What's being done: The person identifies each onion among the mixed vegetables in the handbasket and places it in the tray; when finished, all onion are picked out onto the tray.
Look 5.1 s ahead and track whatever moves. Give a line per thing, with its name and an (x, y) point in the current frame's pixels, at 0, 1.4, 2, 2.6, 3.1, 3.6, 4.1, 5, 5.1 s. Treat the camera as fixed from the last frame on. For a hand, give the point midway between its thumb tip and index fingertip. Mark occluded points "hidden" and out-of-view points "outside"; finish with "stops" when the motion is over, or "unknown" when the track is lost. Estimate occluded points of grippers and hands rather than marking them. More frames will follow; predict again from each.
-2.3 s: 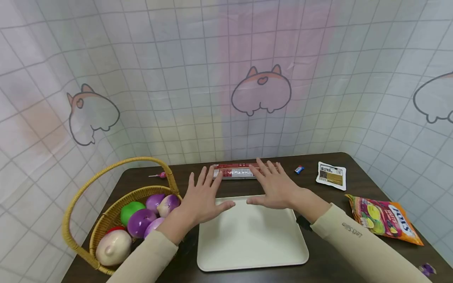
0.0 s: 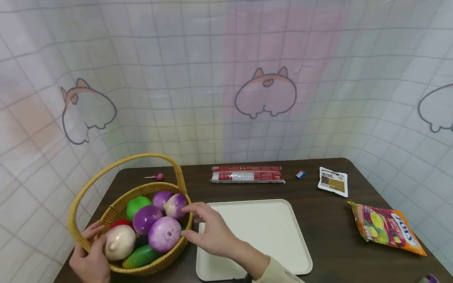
purple onion: (165, 234) (163, 237) (162, 237) (180, 219) (196, 201) (217, 189) (229, 187) (237, 192) (238, 193)
right hand: (184, 218) (162, 235) (160, 232) (176, 215) (193, 197) (215, 186) (225, 185) (233, 189) (233, 190)

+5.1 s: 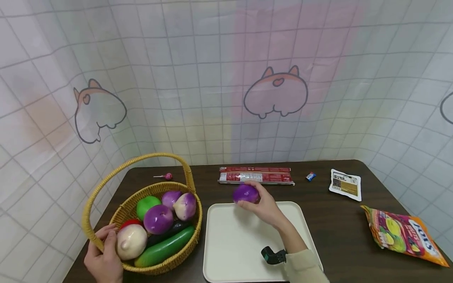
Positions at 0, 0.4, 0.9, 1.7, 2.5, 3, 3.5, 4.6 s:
purple onion: (246, 195) (237, 205) (230, 209) (229, 212) (224, 214) stops
right hand: (241, 191) (234, 202) (227, 207) (227, 208) (225, 211) (224, 211) (228, 207) (224, 195)

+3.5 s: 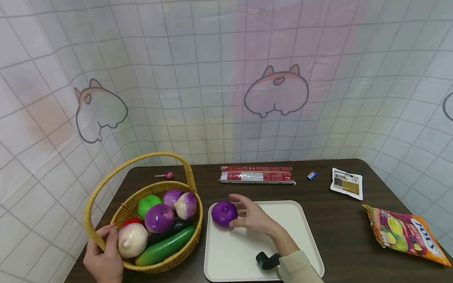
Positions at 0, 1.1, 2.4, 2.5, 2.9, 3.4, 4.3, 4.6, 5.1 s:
white onion with purple tinge: (132, 241) (132, 241) (132, 241) (132, 241) (132, 241) (132, 244) (133, 250) (135, 251) (145, 244)
right hand: (229, 206) (225, 194) (159, 230) (153, 232) (145, 235) (139, 238) (131, 248) (131, 248) (145, 238)

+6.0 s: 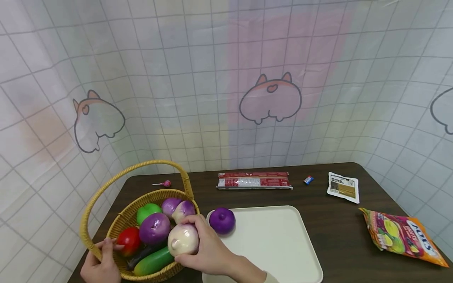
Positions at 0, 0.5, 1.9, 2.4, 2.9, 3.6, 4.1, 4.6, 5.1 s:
white onion with purple tinge: (183, 241) (202, 236) (255, 199) (259, 204) (257, 214) (255, 219) (250, 219) stops
left hand: (115, 235) (116, 235) (120, 227) stops
right hand: (180, 236) (197, 230) (250, 192) (252, 196) (253, 206) (251, 210) (248, 211) stops

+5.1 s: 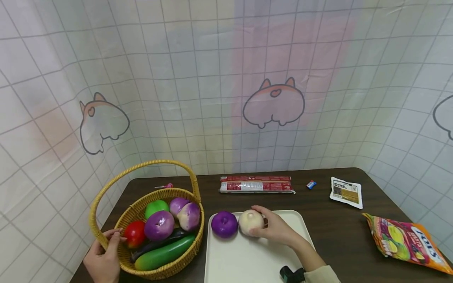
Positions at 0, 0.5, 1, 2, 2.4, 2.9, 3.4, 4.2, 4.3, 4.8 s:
right hand: (250, 215) (251, 215) (261, 207) (229, 209) (207, 213) (194, 216) (190, 214) (188, 214) (187, 214) (194, 210)

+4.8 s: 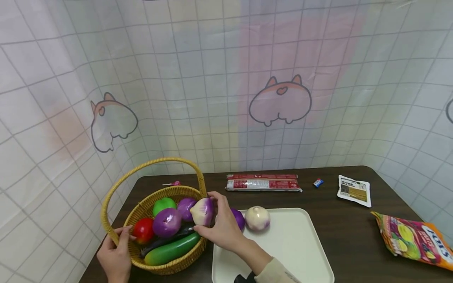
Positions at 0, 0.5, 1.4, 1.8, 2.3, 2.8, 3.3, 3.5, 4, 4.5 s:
white and purple onion: (203, 212) (219, 216) (266, 204) (292, 196) (312, 200) (304, 207) (301, 208) (301, 208) (290, 217) (285, 218)
right hand: (201, 207) (216, 212) (262, 199) (289, 191) (305, 192) (299, 199) (295, 201) (294, 202) (285, 212) (281, 212)

